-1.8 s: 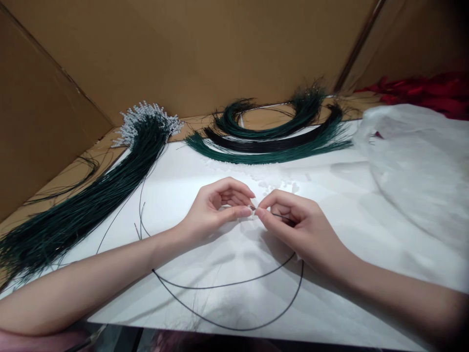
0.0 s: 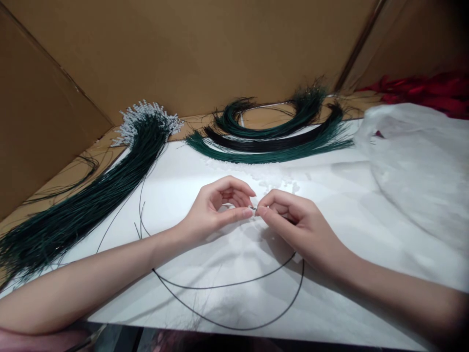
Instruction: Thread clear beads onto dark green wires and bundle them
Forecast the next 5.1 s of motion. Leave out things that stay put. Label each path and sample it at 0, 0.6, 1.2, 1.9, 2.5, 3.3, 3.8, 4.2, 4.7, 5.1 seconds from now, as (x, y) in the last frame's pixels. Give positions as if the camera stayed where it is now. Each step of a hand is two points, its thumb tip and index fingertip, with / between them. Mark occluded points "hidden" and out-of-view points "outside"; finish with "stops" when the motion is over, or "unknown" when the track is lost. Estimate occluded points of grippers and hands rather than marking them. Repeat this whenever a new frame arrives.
left hand: (256, 217)/(253, 197) (256, 214)/(256, 197) (254, 211)/(255, 197) (248, 192)/(252, 190) (262, 182)/(262, 184) (263, 176)/(260, 178) (231, 198)/(231, 196) stops
right hand: (260, 210)/(264, 221) (258, 210)/(264, 222) (259, 214)/(261, 218) (259, 212)/(259, 220) (256, 213)/(260, 223) (256, 214)/(260, 223) (255, 212)/(257, 220) stops

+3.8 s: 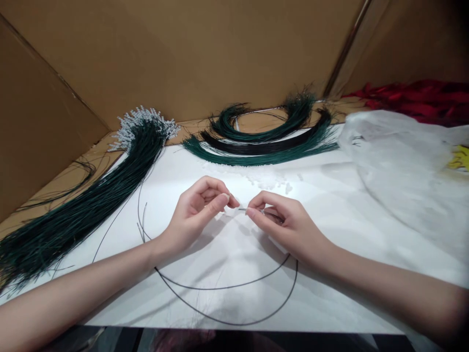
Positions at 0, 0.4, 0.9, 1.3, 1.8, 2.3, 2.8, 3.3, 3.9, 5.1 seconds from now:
left hand: (228, 198)/(227, 197) (227, 200)/(226, 197) (229, 199)/(228, 197) (229, 200)/(229, 199) (229, 201)/(229, 199) (231, 202)/(231, 201) (236, 200)/(234, 203) (245, 212)/(241, 215) stops

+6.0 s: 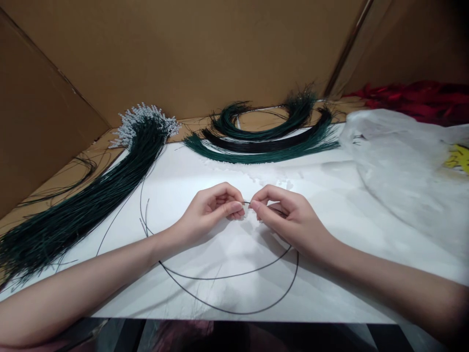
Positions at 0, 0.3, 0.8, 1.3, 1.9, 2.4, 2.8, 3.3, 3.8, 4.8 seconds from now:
left hand: (243, 206)/(242, 207) (241, 205)/(240, 202) (242, 211)/(238, 205) (242, 215)/(237, 205) (244, 216)/(237, 206) (244, 216)/(238, 207) (244, 217)/(239, 207) (244, 217)/(237, 206) (244, 215)/(238, 206) (245, 221)/(241, 209)
right hand: (253, 204)/(253, 212) (251, 207)/(252, 214) (251, 208)/(253, 215) (251, 211)/(253, 219) (250, 212)/(252, 218) (251, 211)/(254, 219) (251, 212)/(254, 219) (252, 211)/(254, 219) (252, 212)/(255, 219) (253, 215)/(254, 222)

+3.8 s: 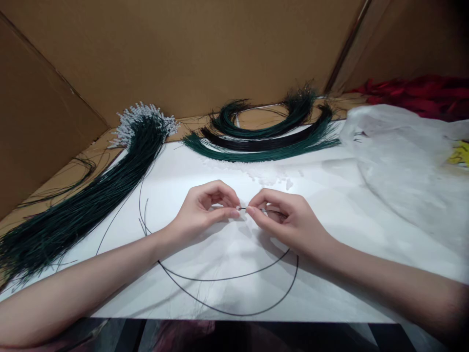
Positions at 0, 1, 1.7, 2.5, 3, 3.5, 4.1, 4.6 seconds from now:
left hand: (243, 215)/(236, 206) (244, 220)/(240, 209) (246, 220)/(242, 209) (245, 222)/(242, 210) stops

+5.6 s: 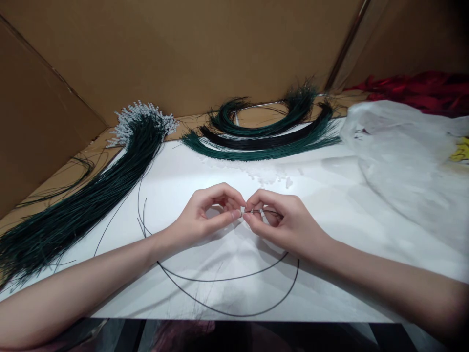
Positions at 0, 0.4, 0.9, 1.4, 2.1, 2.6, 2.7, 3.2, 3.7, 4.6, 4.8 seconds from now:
pair of thin dark green wires: (245, 277) (246, 277) (246, 277) (246, 277) (246, 277) (246, 276) (246, 276) (246, 274) (245, 269) stops
left hand: (242, 216)/(243, 208) (240, 215)/(243, 207) (240, 216)/(243, 209) (241, 215)/(243, 210) (241, 213)/(243, 209) (243, 209)/(246, 206) (245, 212)/(248, 210) (235, 202)/(243, 185) (234, 190)/(228, 158) (226, 184)/(232, 183) (225, 183)/(232, 182)
right hand: (248, 218)/(251, 218) (250, 218)/(250, 218) (255, 221)/(249, 219) (257, 220)/(251, 220) (252, 218)/(255, 222) (250, 212)/(254, 219) (250, 211)/(254, 218) (253, 207)/(257, 213) (254, 209)/(258, 215) (249, 213)/(256, 216) (249, 213)/(256, 218)

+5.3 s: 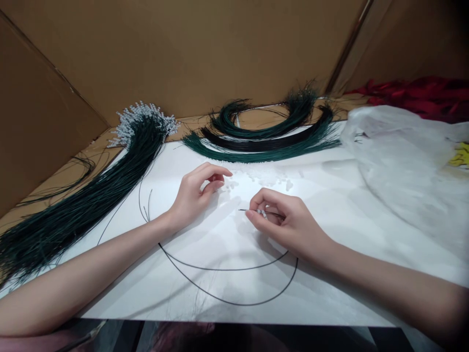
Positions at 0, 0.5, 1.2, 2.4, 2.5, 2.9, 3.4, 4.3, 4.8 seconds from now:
left hand: (220, 181)/(231, 177) (242, 210)/(242, 197) (242, 217)/(243, 199) stops

